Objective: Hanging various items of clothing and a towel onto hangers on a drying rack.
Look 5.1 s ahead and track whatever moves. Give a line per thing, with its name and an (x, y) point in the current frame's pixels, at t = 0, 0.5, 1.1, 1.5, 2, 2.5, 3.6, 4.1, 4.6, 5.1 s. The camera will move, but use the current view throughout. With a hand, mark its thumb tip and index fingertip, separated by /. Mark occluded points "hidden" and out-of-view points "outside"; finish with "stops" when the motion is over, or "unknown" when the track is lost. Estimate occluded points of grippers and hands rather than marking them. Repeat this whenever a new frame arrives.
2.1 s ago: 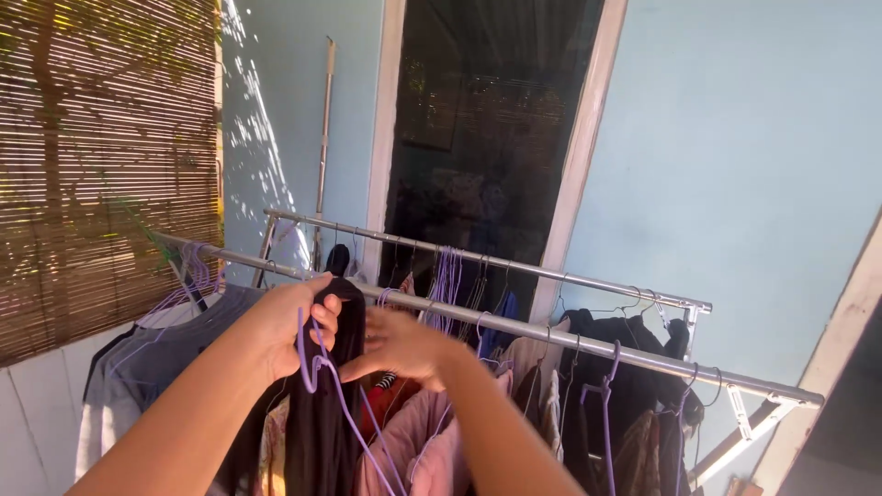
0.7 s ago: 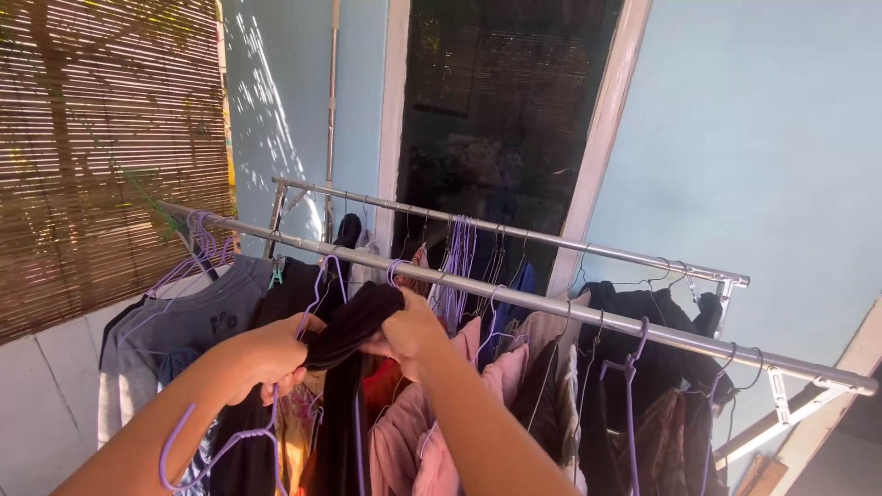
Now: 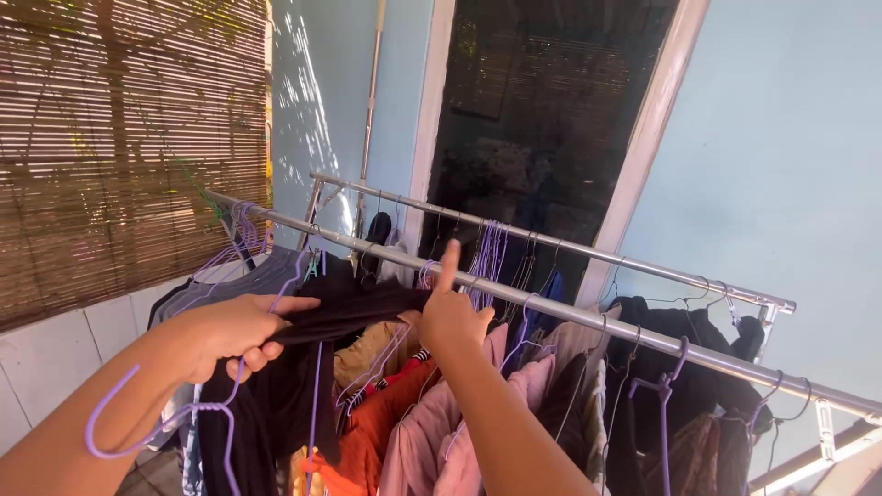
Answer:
black cloth: (306, 351) (268, 415) (206, 440) (248, 406) (276, 401) (294, 368) (311, 393) (313, 382) (329, 407) (323, 406)
purple wire hanger: (241, 386) (223, 381) (178, 388) (170, 403) (161, 463) (86, 473) (349, 304) (377, 269) (408, 267) (412, 244)
left hand: (281, 331)/(312, 306) (288, 302)/(312, 282) (234, 293)/(260, 271) (203, 316)/(229, 293) (186, 410)/(223, 388) (116, 427)/(170, 403) (301, 346)/(297, 265) (258, 332)/(253, 305) (270, 324)/(262, 306) (272, 312)/(237, 274)
right hand: (407, 319)/(459, 253) (340, 363)/(342, 368) outside/(279, 478) (303, 381)/(299, 353) (333, 309)/(339, 269) (364, 278)/(384, 249) (313, 333)/(354, 301) (362, 277)/(390, 282) (391, 272)/(411, 283) (393, 207)/(415, 238)

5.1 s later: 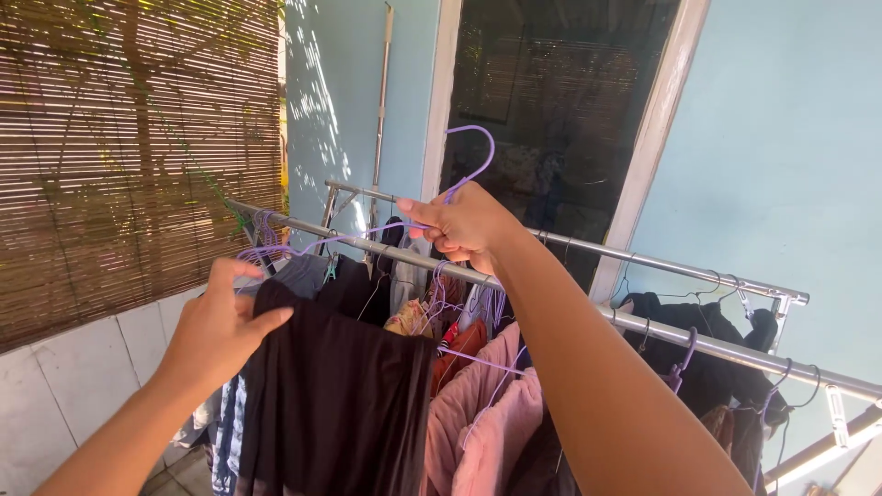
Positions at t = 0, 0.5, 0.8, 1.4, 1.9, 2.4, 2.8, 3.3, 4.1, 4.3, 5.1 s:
black cloth: (338, 400) (352, 411) (387, 420) (368, 375) (419, 400) (423, 397) (421, 379) (426, 383) (443, 372) (441, 363) (423, 389)
purple wire hanger: (420, 241) (428, 251) (406, 241) (406, 228) (445, 231) (450, 251) (477, 235) (456, 249) (457, 229) (461, 228) (470, 251)
left hand: (288, 310)/(254, 275) (279, 296)/(234, 261) (424, 349)/(380, 360) (514, 334)/(506, 347) (332, 337)/(304, 334) (331, 278)/(333, 290) (303, 312)/(313, 287) (333, 283)/(338, 281) (369, 298)/(353, 309) (361, 308)/(339, 308) (425, 259)/(408, 274)
right hand: (401, 206)/(423, 236) (408, 231)/(422, 251) (391, 220)/(404, 235) (387, 211)/(400, 230) (433, 213)/(447, 227) (440, 237)/(456, 253) (478, 212)/(491, 232) (435, 238)/(467, 257) (439, 211)/(465, 229) (437, 214)/(466, 230) (461, 244)/(484, 250)

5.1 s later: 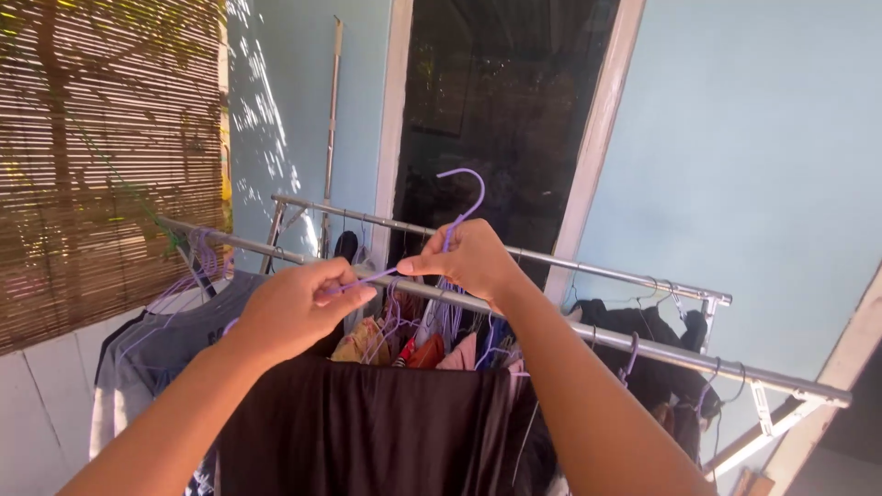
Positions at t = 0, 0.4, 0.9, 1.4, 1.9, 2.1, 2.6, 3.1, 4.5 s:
black cloth: (365, 427) (260, 420) (171, 397) (179, 462) (233, 455) (258, 445) (232, 377) (256, 384) (224, 373)
purple wire hanger: (413, 276) (312, 229) (164, 202) (252, 310) (292, 329) (282, 340) (280, 294) (318, 309) (262, 297)
left hand: (365, 286)/(349, 301) (244, 238)/(227, 248) (54, 233)/(35, 243) (143, 319)/(132, 334) (227, 367)/(234, 340) (219, 375)/(229, 361) (270, 340)/(281, 334) (248, 331)/(253, 332) (248, 299)/(257, 308)
right hand: (403, 269)/(428, 273) (404, 281)/(445, 284) (365, 276)/(385, 295) (241, 301)/(261, 273) (274, 274)/(284, 311) (261, 278)/(268, 313) (273, 240)/(276, 270) (318, 290)/(323, 291) (283, 299)/(289, 295)

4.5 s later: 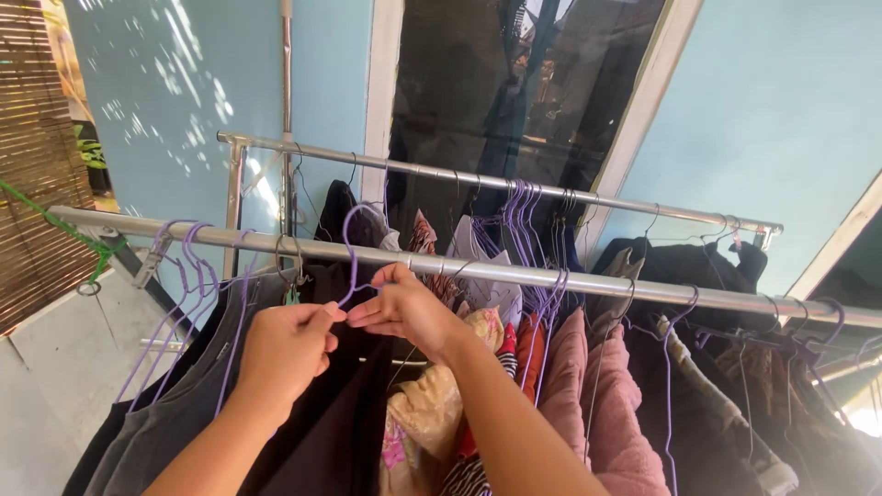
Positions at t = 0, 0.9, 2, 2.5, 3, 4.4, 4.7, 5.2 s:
black cloth: (338, 427) (380, 471) outside (408, 420) (395, 427) hidden hidden hidden
purple wire hanger: (345, 300) (339, 305) (371, 297) (417, 318) (409, 324) hidden hidden hidden
left hand: (335, 310)/(346, 319) (301, 307)/(308, 335) (351, 294)/(359, 310) (409, 324)/(417, 336) (410, 333)/(416, 340) (823, 488)/(834, 450) outside outside
right hand: (377, 297)/(373, 287) (476, 387)/(479, 376) (419, 328)/(418, 324) (420, 294)/(411, 310) (412, 332)/(417, 307) outside outside outside

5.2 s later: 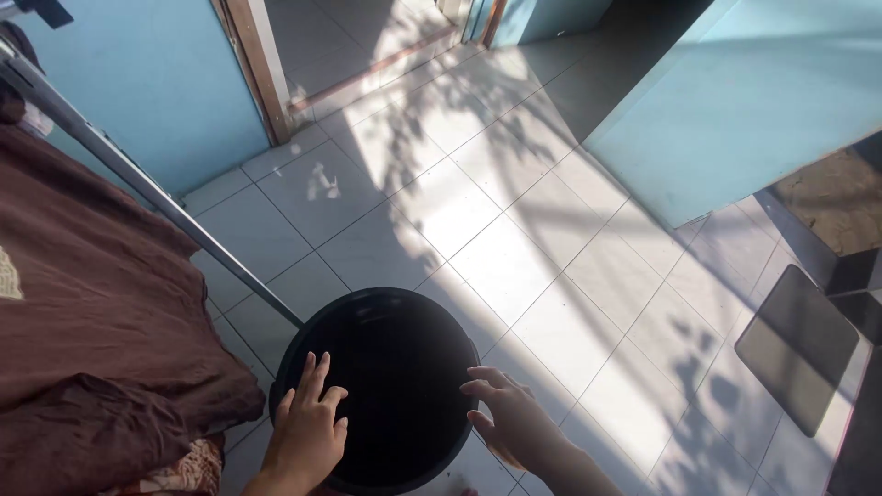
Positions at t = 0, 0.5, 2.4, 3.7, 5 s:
left hand: (346, 421)/(344, 393) (361, 454)/(347, 430) unknown
right hand: (470, 416)/(462, 387) (435, 401)/(418, 374) unknown

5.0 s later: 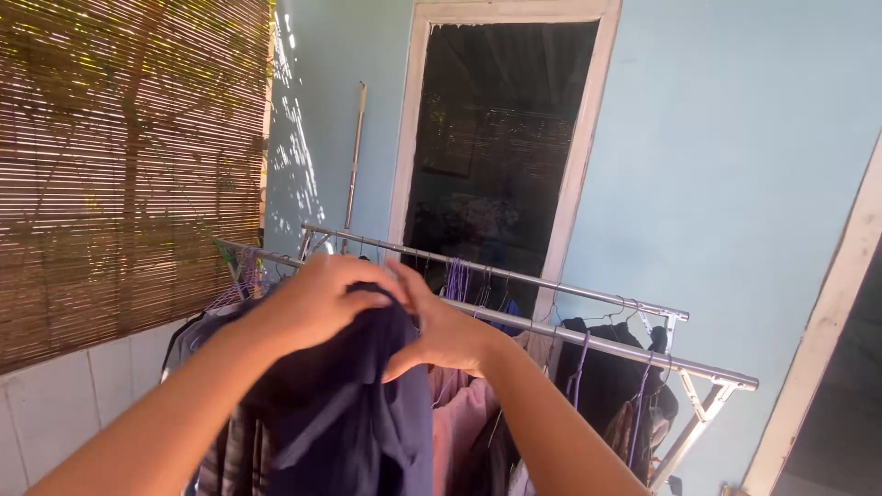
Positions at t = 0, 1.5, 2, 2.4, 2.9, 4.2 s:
navy collared shirt: (345, 400) (354, 387) (374, 410) (360, 402) (379, 410) (343, 340)
left hand: (377, 299)/(388, 287) (279, 246)/(257, 238) (280, 250)/(262, 268) (316, 230)/(329, 236) (286, 263)/(298, 283) (340, 443)/(339, 379)
right hand: (390, 372)/(381, 285) (449, 314)/(472, 314) (469, 358)/(477, 344) (438, 344)/(431, 345) (438, 342)/(439, 338) (349, 240)/(344, 226)

